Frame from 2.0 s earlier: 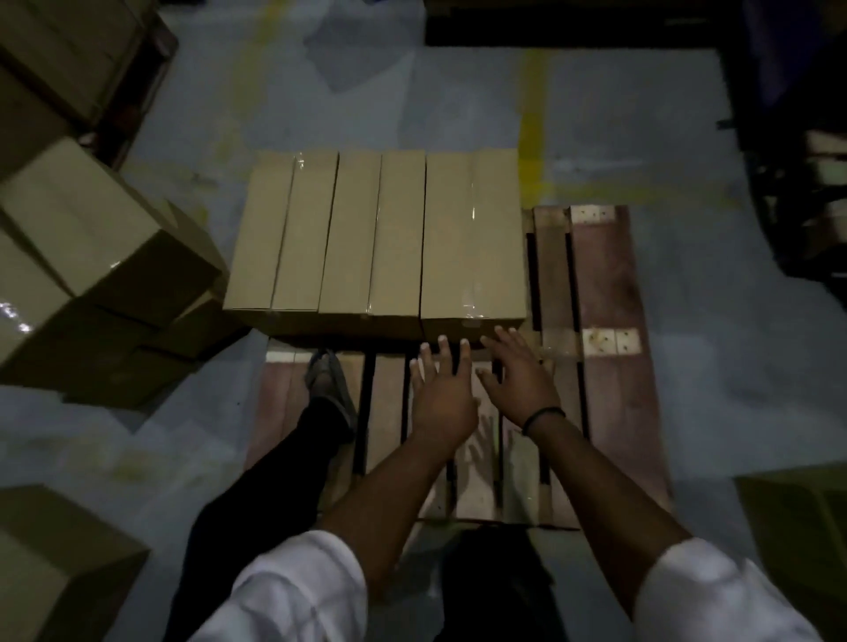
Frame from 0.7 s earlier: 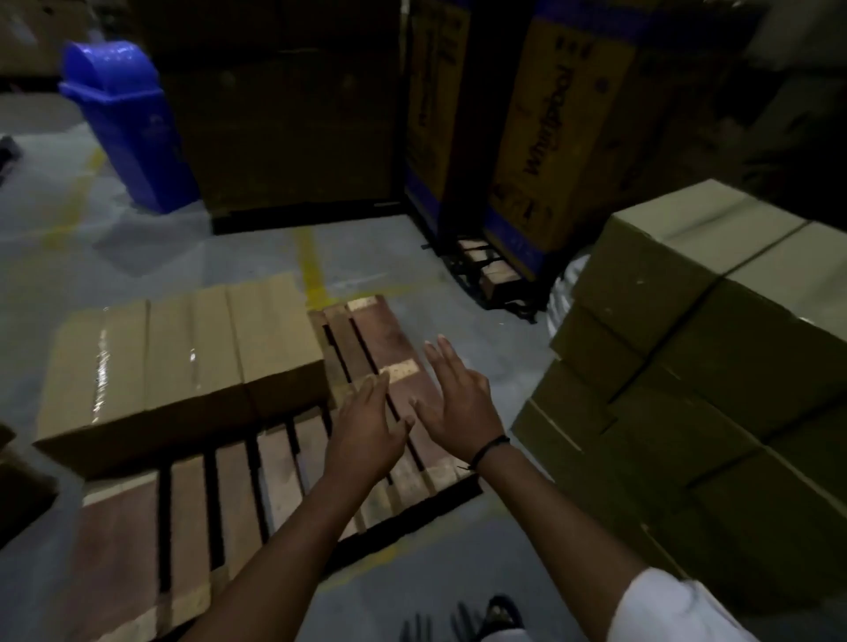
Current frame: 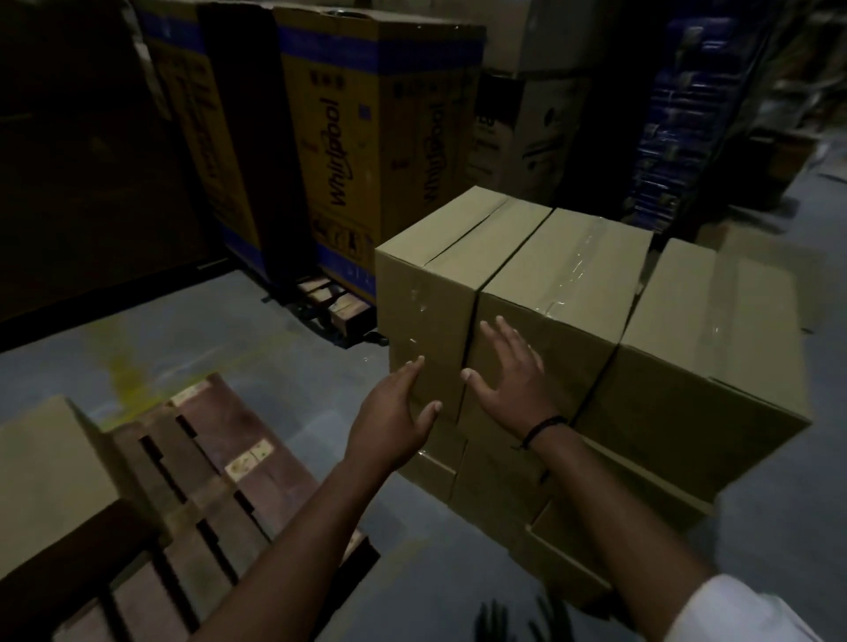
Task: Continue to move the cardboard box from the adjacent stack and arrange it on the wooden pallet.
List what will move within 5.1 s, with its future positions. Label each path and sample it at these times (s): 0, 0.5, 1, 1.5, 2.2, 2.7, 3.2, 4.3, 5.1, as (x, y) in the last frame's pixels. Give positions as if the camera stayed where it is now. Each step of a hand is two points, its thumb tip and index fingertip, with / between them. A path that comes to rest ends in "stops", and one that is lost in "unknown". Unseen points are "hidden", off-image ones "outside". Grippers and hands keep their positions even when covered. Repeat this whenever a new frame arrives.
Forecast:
taped brown cardboard box: (457, 258) (457, 258) (459, 250) (465, 260) (452, 259) (340, 270) (231, 343) (178, 443) (166, 449)
left hand: (440, 401)/(418, 353) (403, 312)/(397, 284) (414, 258)/(412, 240) (448, 232)/(448, 220) (438, 231)/(433, 214) (323, 253)/(304, 230) (223, 341)/(183, 320) (180, 458)/(144, 446) (164, 501)/(136, 472)
right hand: (467, 370)/(485, 322) (448, 287)/(474, 273) (448, 261)/(478, 257) (458, 232)/(487, 231) (444, 229)/(476, 228) (326, 247)/(355, 233) (218, 327)/(242, 302) (176, 442)/(191, 415) (187, 487)/(193, 453)

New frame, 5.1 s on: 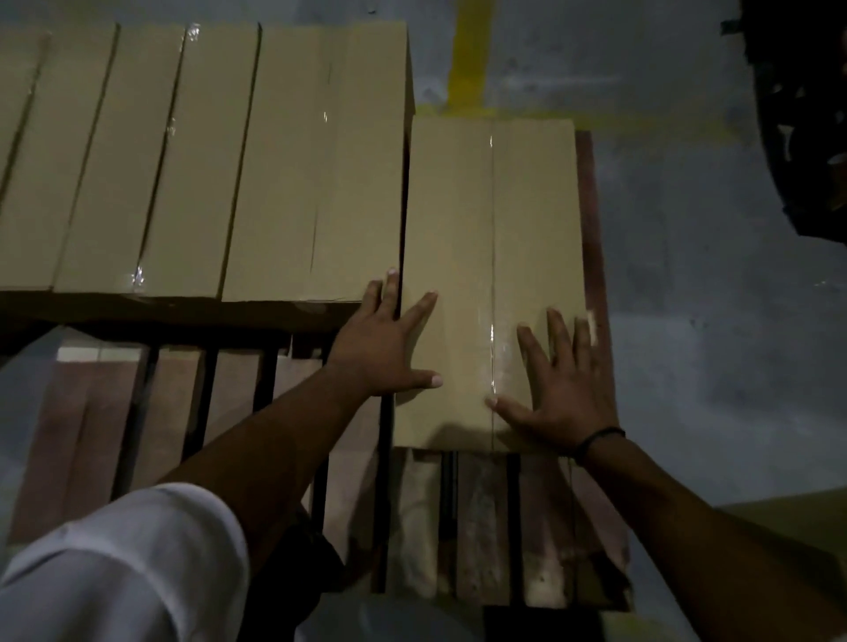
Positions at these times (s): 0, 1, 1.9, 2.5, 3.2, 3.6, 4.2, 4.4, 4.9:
taped brown cardboard box: (492, 278) (484, 176) (484, 172) (488, 173) (495, 181) stops
left hand: (444, 379)/(432, 285) (399, 307)/(405, 265) (394, 323)/(404, 269) (387, 330)/(404, 269) (622, 462)/(610, 323) unknown
right hand: (488, 396)/(525, 323) (478, 324)/(490, 242) (478, 314)/(498, 230) (499, 368)/(522, 294) (721, 464)/(777, 319) unknown

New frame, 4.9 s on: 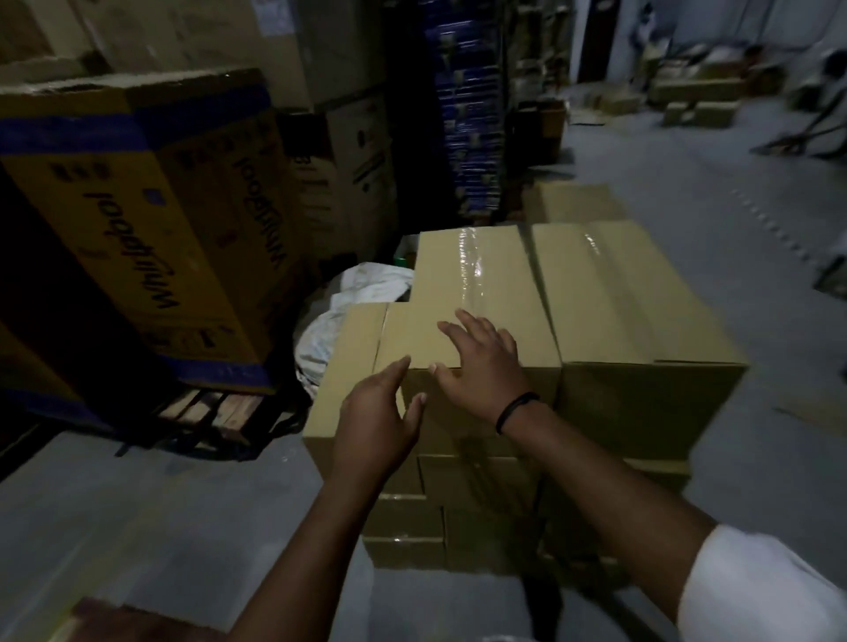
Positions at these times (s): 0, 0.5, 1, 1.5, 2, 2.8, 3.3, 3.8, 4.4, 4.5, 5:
taped brown cardboard box: (476, 311) (476, 309) (475, 312) (471, 320) (471, 323) (256, 417) (157, 543) (133, 553) (112, 545) (114, 553) (126, 589)
left hand: (426, 394)/(407, 353) (432, 405)/(407, 364) (483, 344)/(457, 313) (474, 303)/(450, 280) (468, 305)/(441, 281) (230, 430)/(174, 410) (111, 586)/(36, 584) (108, 553)/(42, 576) (102, 529)/(41, 558) (100, 541)/(41, 568) (116, 590)/(65, 606)
right hand: (434, 362)/(442, 319) (464, 368)/(477, 332) (486, 322)/(507, 302) (477, 300)/(496, 279) (469, 301)/(495, 279) (232, 424)/(255, 375) (113, 580)/(137, 504) (106, 549)/(121, 502) (97, 525)/(106, 496) (96, 536)/(105, 506) (108, 578)/(115, 551)

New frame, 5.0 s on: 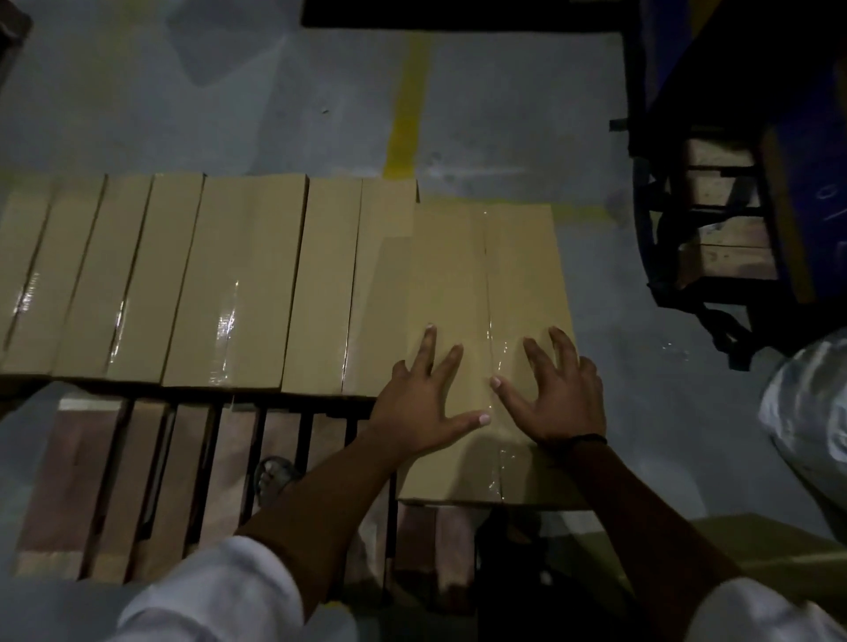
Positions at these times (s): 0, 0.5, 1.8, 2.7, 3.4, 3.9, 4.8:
taped brown cardboard box: (490, 347) (479, 324) (481, 298) (485, 288) (472, 280) (471, 281) (453, 271)
left hand: (488, 417)/(459, 342) (454, 369)/(445, 335) (426, 408)/(426, 352) (423, 398)/(419, 350) (403, 394)/(399, 347) (383, 394)/(397, 351) (444, 405)/(412, 338)
right hand: (498, 378)/(529, 340) (486, 358)/(504, 333) (478, 355)/(499, 319) (480, 337)/(514, 299) (463, 334)/(496, 294) (459, 350)/(492, 316) (476, 369)/(500, 320)

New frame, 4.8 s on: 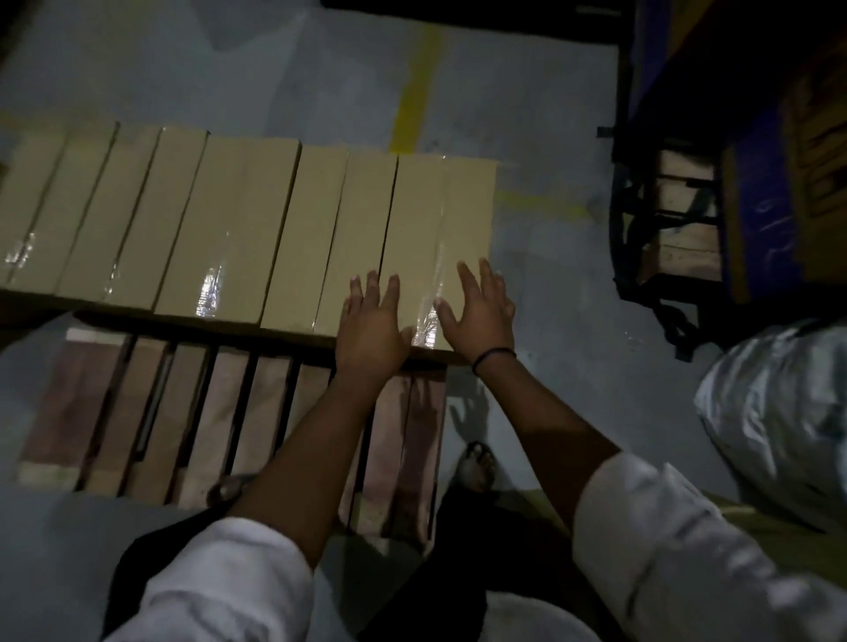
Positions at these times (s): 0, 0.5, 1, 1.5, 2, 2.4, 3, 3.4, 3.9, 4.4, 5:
left hand: (410, 326)/(390, 270) (461, 475)/(462, 375) outside unknown
right hand: (438, 300)/(462, 266) (474, 453)/(544, 387) outside unknown

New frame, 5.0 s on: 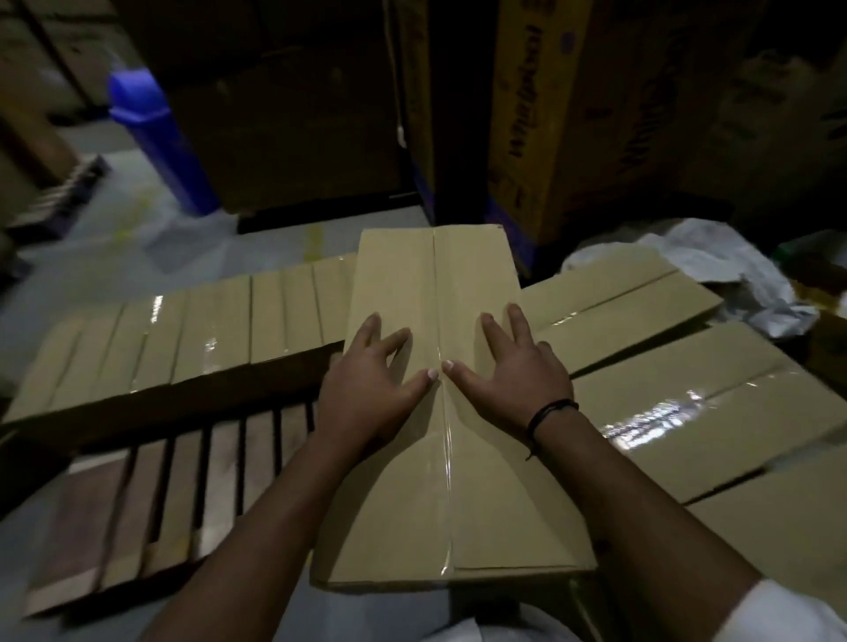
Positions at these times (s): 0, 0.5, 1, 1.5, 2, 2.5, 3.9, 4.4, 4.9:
taped brown cardboard box: (443, 390) (344, 407) (355, 395) (374, 427) (375, 411) (375, 408) (368, 408) stops
left hand: (437, 367)/(405, 324) (282, 382)/(263, 343) (337, 375)/(313, 352) (363, 420)/(341, 395) (367, 417)/(348, 388) (372, 422)/(354, 392) (338, 493)/(342, 462) stops
right hand: (446, 359)/(486, 308) (287, 376)/(332, 329) (335, 370)/(361, 339) (360, 412)/(376, 378) (366, 407)/(379, 373) (373, 413)/(383, 377) (415, 469)/(407, 455) (417, 473)/(409, 460) (411, 465)/(404, 451)

